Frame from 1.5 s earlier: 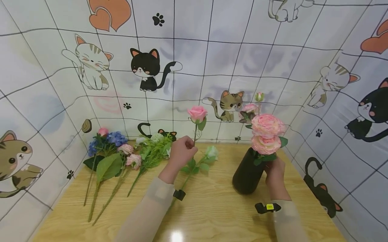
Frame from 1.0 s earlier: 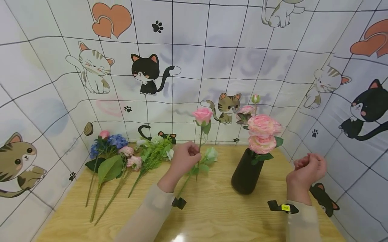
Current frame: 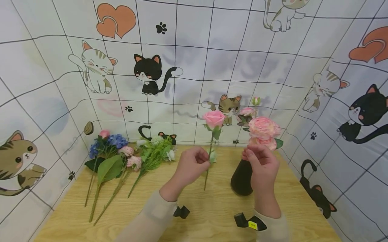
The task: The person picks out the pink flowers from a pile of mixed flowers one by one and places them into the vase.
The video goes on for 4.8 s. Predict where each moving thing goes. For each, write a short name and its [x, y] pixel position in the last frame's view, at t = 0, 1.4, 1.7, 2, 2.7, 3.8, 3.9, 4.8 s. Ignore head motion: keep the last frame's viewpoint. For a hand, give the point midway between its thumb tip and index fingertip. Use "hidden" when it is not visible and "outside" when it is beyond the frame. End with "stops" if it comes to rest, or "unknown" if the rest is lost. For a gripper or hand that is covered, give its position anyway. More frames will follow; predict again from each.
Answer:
single pink rose: [213, 122] [241, 131] [261, 129] [279, 129] [335, 138] [351, 144] [357, 146] [284, 134]
left hand: [212, 162] [225, 171] [226, 171] [227, 174] [239, 163] [253, 166] [252, 166] [249, 167]
right hand: [250, 148] [231, 156] [244, 154] [260, 151] [296, 150] [307, 150] [307, 151] [269, 148]

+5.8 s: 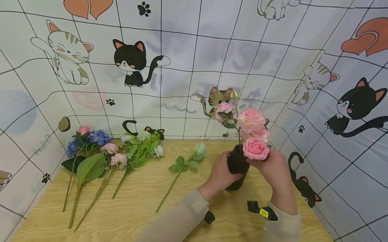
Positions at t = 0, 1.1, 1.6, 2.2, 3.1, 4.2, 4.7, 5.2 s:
left hand: [240, 163] [239, 163] [239, 163] [236, 165] [203, 168] [176, 176] [165, 179] [152, 182]
right hand: [254, 155] [249, 155] [243, 156] [245, 154] stops

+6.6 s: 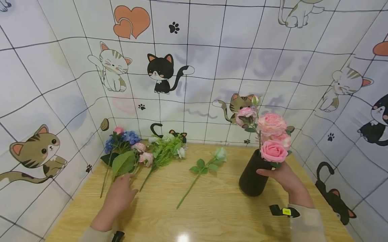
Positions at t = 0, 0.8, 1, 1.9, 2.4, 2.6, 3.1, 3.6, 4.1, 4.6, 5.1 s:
pale pink peony stem with two blooms and a bud: [138, 168] [138, 168] [138, 168] [138, 166] [138, 167] [138, 167] [139, 165] [142, 164] [142, 156] [135, 144] [139, 139]
left hand: [138, 183] [119, 191] [118, 194] [118, 197] [116, 198] unknown

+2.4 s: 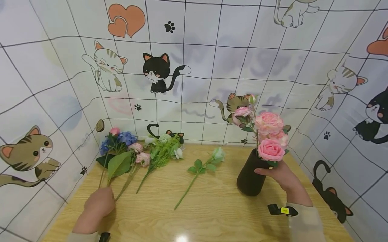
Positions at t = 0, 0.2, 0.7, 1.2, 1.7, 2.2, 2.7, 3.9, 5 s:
pale pink peony stem with two blooms and a bud: [134, 169] [134, 168] [136, 167] [138, 165] [138, 157] [131, 145] [136, 140] [187, 129] [199, 131]

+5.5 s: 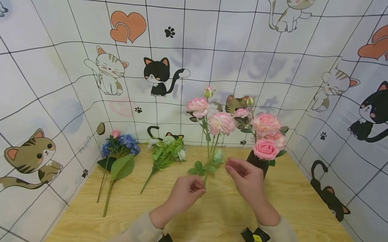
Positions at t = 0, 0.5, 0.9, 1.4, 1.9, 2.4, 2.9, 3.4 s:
pale pink peony stem with two blooms and a bud: [212, 140] [221, 146] [222, 150] [228, 153] [232, 155] [233, 156] [240, 156] [261, 150]
left hand: [208, 191] [214, 199] [218, 206] [222, 212] [223, 217] [224, 216] [223, 206] [227, 186]
right hand: [228, 164] [227, 164] [226, 166] [228, 169] [231, 169] [231, 172] [238, 169] [254, 163]

